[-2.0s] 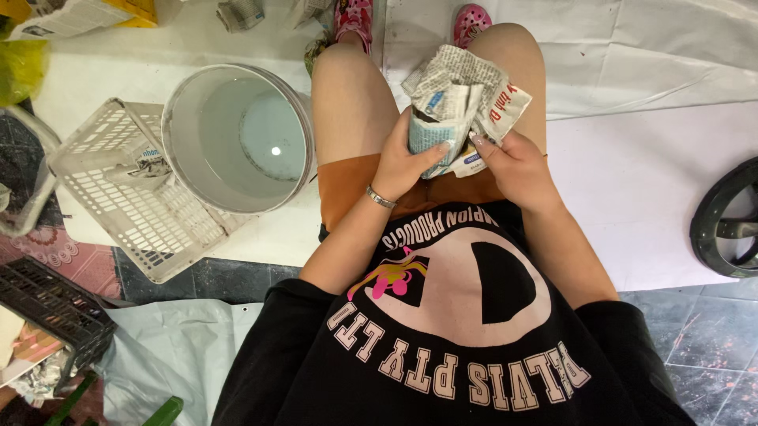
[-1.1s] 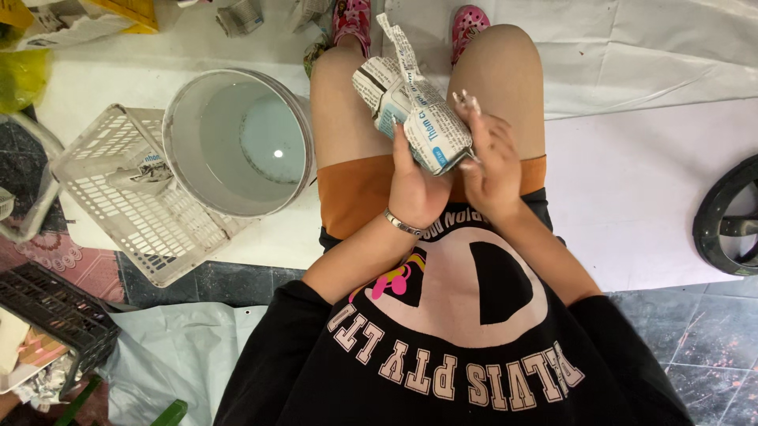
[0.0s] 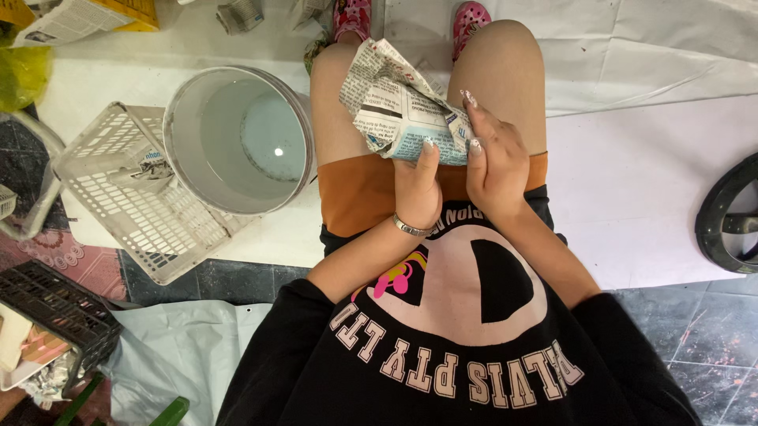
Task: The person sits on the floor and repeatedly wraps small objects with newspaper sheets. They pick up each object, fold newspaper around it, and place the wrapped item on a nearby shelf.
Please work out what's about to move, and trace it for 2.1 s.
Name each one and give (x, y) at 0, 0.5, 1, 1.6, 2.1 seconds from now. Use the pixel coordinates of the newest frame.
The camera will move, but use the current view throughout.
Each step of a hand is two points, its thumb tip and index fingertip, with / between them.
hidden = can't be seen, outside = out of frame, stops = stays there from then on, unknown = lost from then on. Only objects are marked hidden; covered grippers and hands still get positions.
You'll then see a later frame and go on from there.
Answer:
printed newspaper sheet: (405, 106) (411, 102) (433, 92) (492, 113) (608, 113)
left hand: (427, 143)/(421, 118) (428, 138)/(421, 118) (427, 142)/(425, 122) (407, 135)/(433, 123) (395, 132)/(432, 116)
right hand: (473, 137)/(472, 106) (479, 134)/(480, 111) (506, 122)/(504, 111) (563, 120)/(550, 123) outside/(757, 90)

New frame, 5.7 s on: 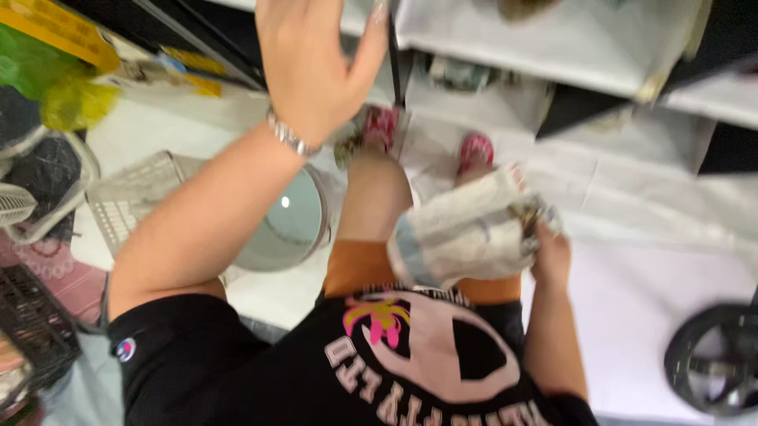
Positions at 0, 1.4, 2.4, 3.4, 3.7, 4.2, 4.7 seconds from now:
printed newspaper sheet: (468, 231) (478, 251) (482, 264) (483, 266) (480, 263) stops
left hand: (368, 47)/(356, 29) (429, 258)/(462, 250) (435, 304)/(442, 287) (445, 266)/(450, 233) (439, 268)/(448, 240) (435, 260)/(440, 251) (440, 253)/(450, 254)
right hand: (541, 223)/(536, 215) (512, 329)/(492, 300) (515, 297)/(507, 296) (516, 287)/(508, 284) stops

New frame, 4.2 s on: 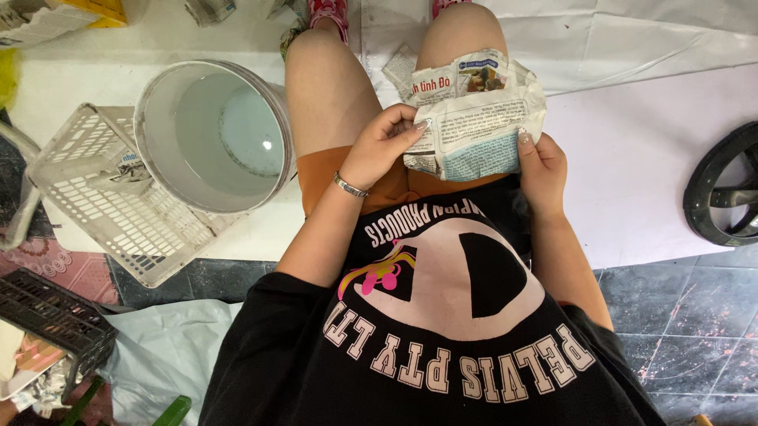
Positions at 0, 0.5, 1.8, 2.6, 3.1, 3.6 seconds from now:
printed newspaper sheet: (474, 118) (474, 117) (474, 115) (480, 133) (473, 142) (472, 137)
left hand: (422, 131)/(426, 120) (426, 120)/(439, 120) (415, 118)/(412, 120) (439, 217)/(452, 176) (454, 216)/(463, 177) (443, 178)/(445, 171)
right hand: (524, 136)/(513, 136) (521, 137)/(511, 136) (523, 139)/(512, 139) (517, 176)/(518, 164) (519, 178)/(520, 175) (517, 149)/(518, 152)

